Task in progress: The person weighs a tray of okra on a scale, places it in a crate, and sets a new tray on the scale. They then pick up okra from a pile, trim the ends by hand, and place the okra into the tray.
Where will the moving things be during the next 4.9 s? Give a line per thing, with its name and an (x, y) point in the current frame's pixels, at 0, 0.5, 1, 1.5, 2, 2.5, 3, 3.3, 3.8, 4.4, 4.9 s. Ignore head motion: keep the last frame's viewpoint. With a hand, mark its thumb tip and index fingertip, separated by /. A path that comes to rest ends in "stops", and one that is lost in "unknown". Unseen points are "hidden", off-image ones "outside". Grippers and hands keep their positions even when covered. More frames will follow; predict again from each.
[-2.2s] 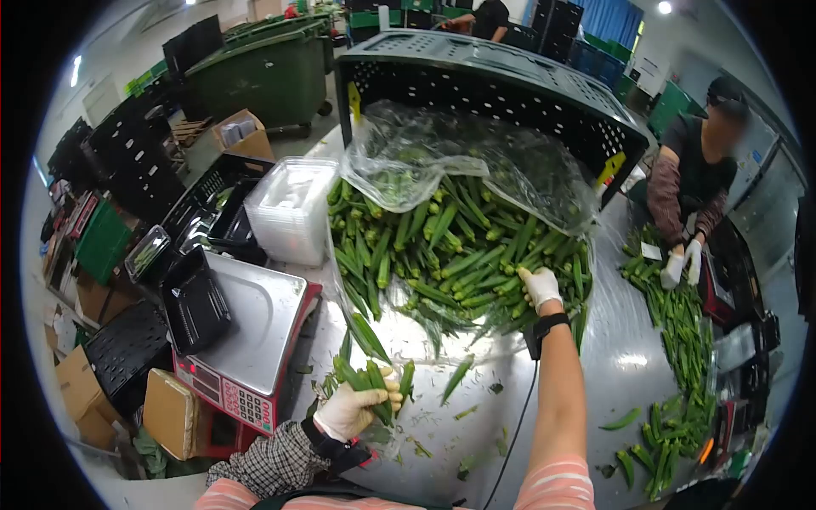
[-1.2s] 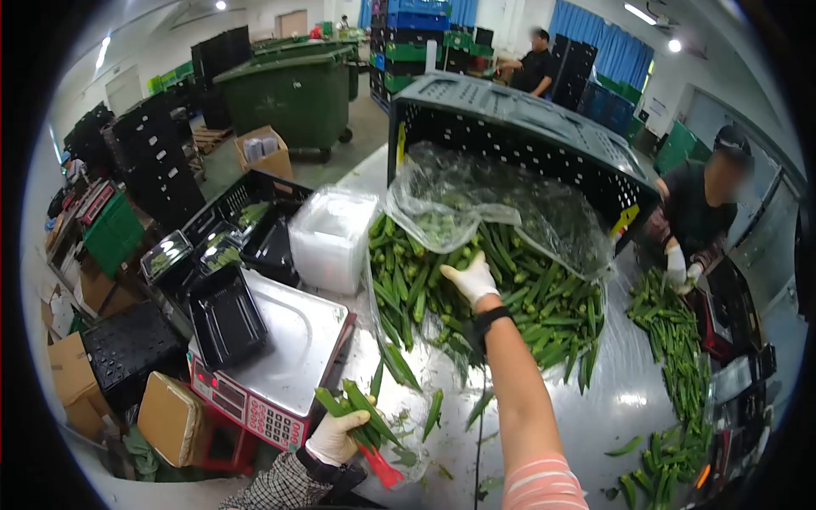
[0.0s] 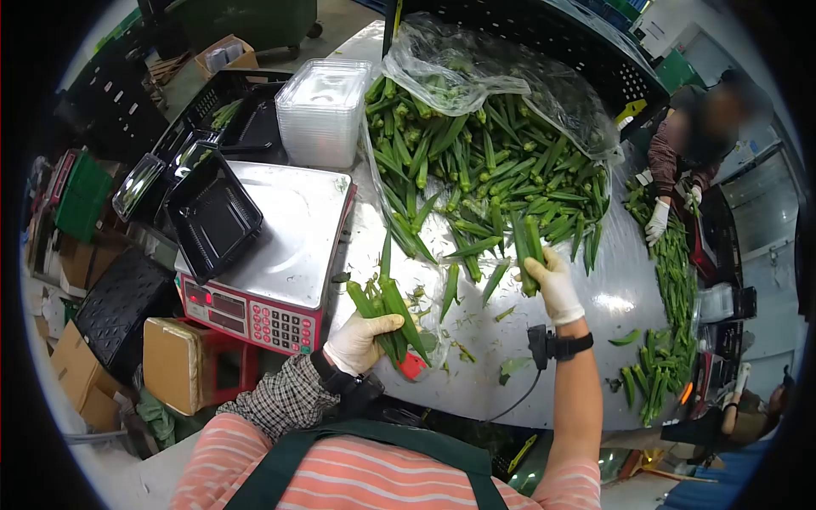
bunch of green okra: (388, 316) (422, 340) (294, 307) (216, 209) stops
bunch of green okra: hidden hidden hidden hidden (437, 270) (349, 345) (392, 348) (393, 323) (406, 318) (431, 345) (417, 325)
left hand: (398, 320)/(405, 303) (410, 352)/(442, 337) (285, 329)/(296, 287) (188, 225)/(188, 208) (393, 335)/(400, 319) (351, 342)/(360, 335) (382, 337)/(407, 327) (392, 327)/(409, 309) (410, 320)/(423, 306) (424, 338)/(454, 338) (426, 340)/(442, 327)
right hand: (524, 262)/(523, 253) (465, 341)/(466, 316) (293, 369)/(300, 287) (426, 259)/(432, 250) (461, 298)/(461, 296) (402, 262)/(390, 247) (399, 339)/(382, 322) (485, 251)/(476, 234) (486, 273)/(482, 262) (488, 302)/(489, 295) (436, 369)/(436, 361)

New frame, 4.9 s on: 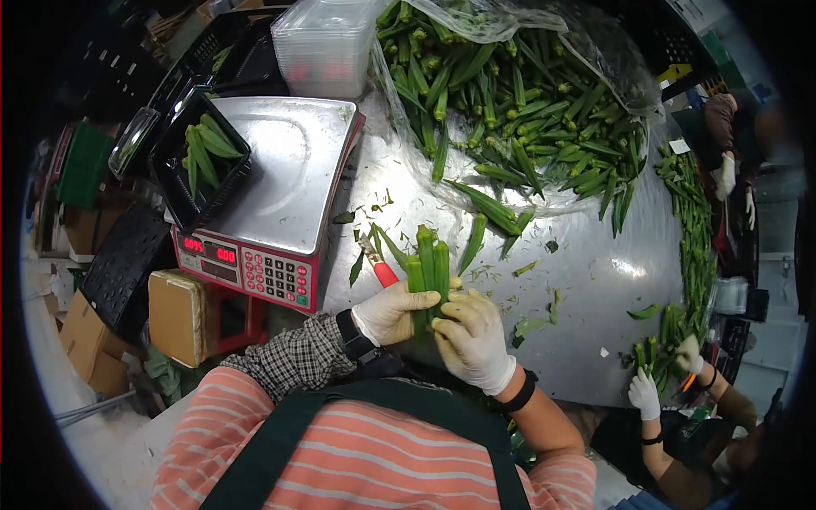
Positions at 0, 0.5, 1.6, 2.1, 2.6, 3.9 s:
bunch of green okra: (427, 275) (428, 331) (425, 263) (407, 281) (181, 198) (190, 170)
left hand: (436, 296)/(455, 281) (445, 325)/(458, 316) (452, 287)/(452, 248) (410, 282)/(420, 255) (146, 192)/(157, 180) (79, 173)/(97, 149)
right hand: (445, 331)/(446, 323) (438, 294)/(436, 265) (485, 279)/(481, 263) (507, 182)/(520, 139) (359, 151)/(358, 107) (472, 219)/(488, 206)

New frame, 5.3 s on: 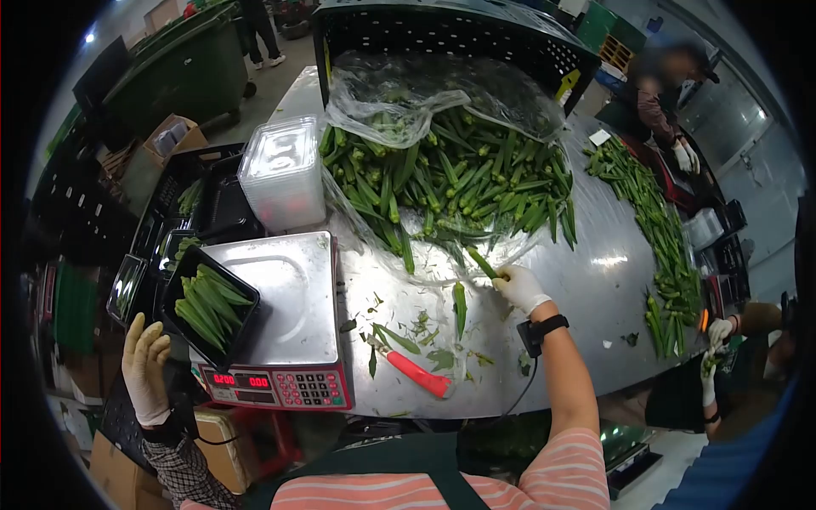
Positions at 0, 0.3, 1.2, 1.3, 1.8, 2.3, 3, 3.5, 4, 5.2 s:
clear plastic lid: (279, 149) (279, 149) (279, 149) (279, 149) (279, 149) (279, 149) (277, 153) (267, 158) (143, 253) (223, 302)
single okra pod: (483, 264) (459, 228) (311, 263) (241, 288) (192, 303) hidden hidden hidden hidden hidden
left hand: (141, 340)/(141, 315) (148, 347)/(148, 324) (148, 370)/(153, 353) (144, 376)/(147, 360) (114, 358)/(120, 345) (123, 343)/(130, 331) (135, 348)/(141, 340) (137, 345)/(142, 334) (90, 285)/(99, 255) (164, 279)/(170, 271)
right hand: (494, 281)/(498, 279) (474, 237)/(476, 236) (314, 237)/(316, 237) (218, 266)/(238, 264) (207, 242)/(220, 245) (193, 310)/(198, 307) (282, 169)/(284, 171) (271, 171)/(273, 161) (136, 251)/(149, 253) (246, 323)/(257, 278)

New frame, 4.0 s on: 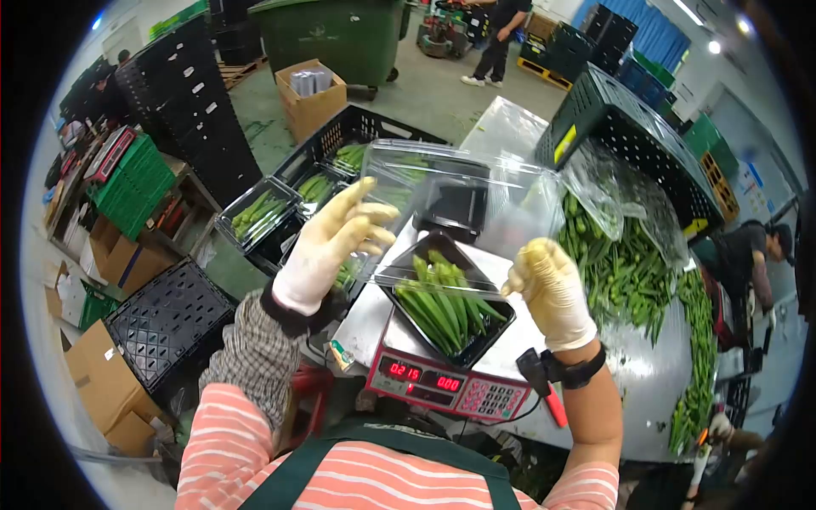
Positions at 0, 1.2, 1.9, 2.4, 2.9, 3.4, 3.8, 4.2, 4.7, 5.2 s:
black plastic tray: (445, 300) (443, 302) (429, 326) (428, 328) (513, 393) (653, 388) (681, 377) stops
clear plastic lid: (446, 223) (451, 299) (450, 316) (454, 313) (519, 353) (635, 377) (659, 381) stops
black plastic tray: (453, 200) (453, 200) (453, 200) (453, 200) (453, 200) (453, 200) (458, 195) (452, 174) (492, 323) (494, 322)
clear plastic crate liner: (625, 201) (625, 201) (625, 201) (625, 201) (625, 201) (625, 201) (625, 201) (625, 201) (625, 201) (613, 158)
bunch of green okra: (433, 306) (443, 308) (449, 323) (454, 325) (512, 359) (631, 381) (645, 386) stops
left hand: (364, 217)/(368, 183) (413, 253)/(416, 246) (422, 253)/(410, 265) (420, 252)/(416, 265) (465, 317)/(469, 322) (546, 351)/(537, 335) (467, 229)/(463, 221) (467, 229)/(466, 212) (513, 399)/(527, 366) (559, 414)/(563, 391)
right hand: (540, 248)/(526, 250) (499, 333)/(517, 297) (496, 336)/(505, 326) (515, 335)/(506, 324) (597, 355)/(567, 337) (661, 394)/(649, 385) (667, 406)/(662, 408) (667, 416)/(667, 413) (630, 262)/(635, 249) (650, 164)/(643, 166)

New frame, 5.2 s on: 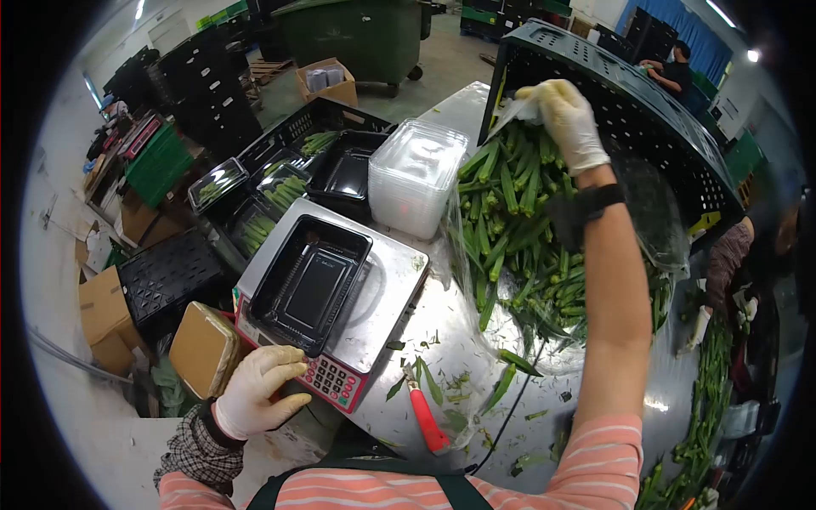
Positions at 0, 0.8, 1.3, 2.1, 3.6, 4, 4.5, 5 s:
clear plastic crate liner: (535, 108) (651, 172) (631, 199) stops
bunch of green okra: hidden hidden hidden (427, 404) (457, 396) (444, 395) (427, 390) (334, 347)
left hand: (308, 401)/(304, 369) (375, 432)/(388, 413) (425, 455)/(432, 446) (440, 391)/(450, 380) (461, 379)/(469, 372) (450, 379)/(460, 369) (430, 380)/(438, 361) (327, 340)/(344, 310)
right hand: (542, 85)/(531, 90) (734, 175)/(723, 167) (577, 317)/(579, 306) (577, 300)/(579, 288) (534, 354)/(548, 342) (541, 329)/(544, 322) (526, 282)/(531, 270) (504, 247)/(516, 234)

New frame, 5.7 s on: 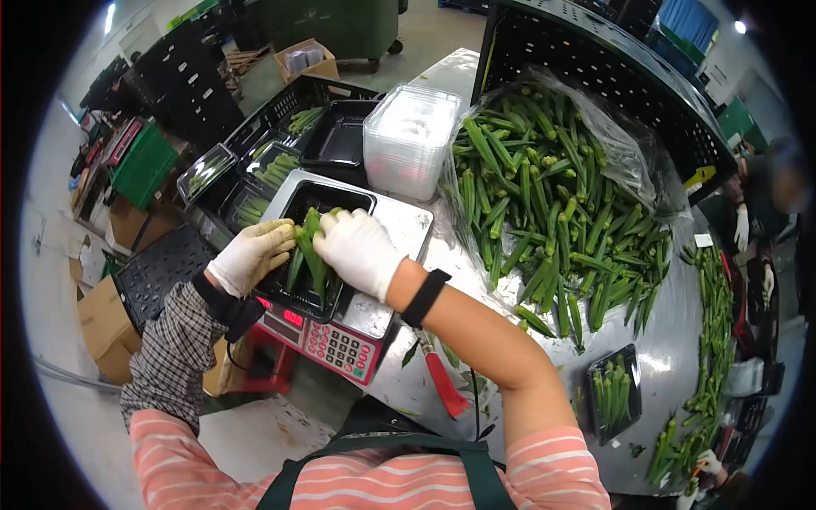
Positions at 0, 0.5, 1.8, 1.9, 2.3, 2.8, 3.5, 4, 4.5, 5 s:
clear plastic crate liner: (625, 150) (625, 150) (625, 150) (625, 150) (625, 150) (625, 150) (633, 158) (647, 175) stops
green okra pods: hidden hidden (495, 341) (495, 343) (499, 340) (483, 338) (469, 345) (475, 358) (492, 345) (500, 347)
left hand: (285, 227)/(296, 222) (364, 383)/(384, 373) (474, 335)/(488, 330) (476, 337)/(490, 331) (477, 333)/(490, 327) (468, 332)/(476, 326) (454, 338)/(463, 335) (465, 339)/(472, 345) (499, 332)/(505, 328) (502, 334)/(515, 339)
right hand: (333, 248)/(328, 240) (501, 210)/(511, 213) (519, 351)/(521, 341) (524, 345)/(522, 345) (550, 335)/(540, 342) (600, 301)/(603, 306) (658, 198)/(657, 204) (600, 276)/(608, 267) (590, 271)/(600, 267) (571, 299)/(570, 279)

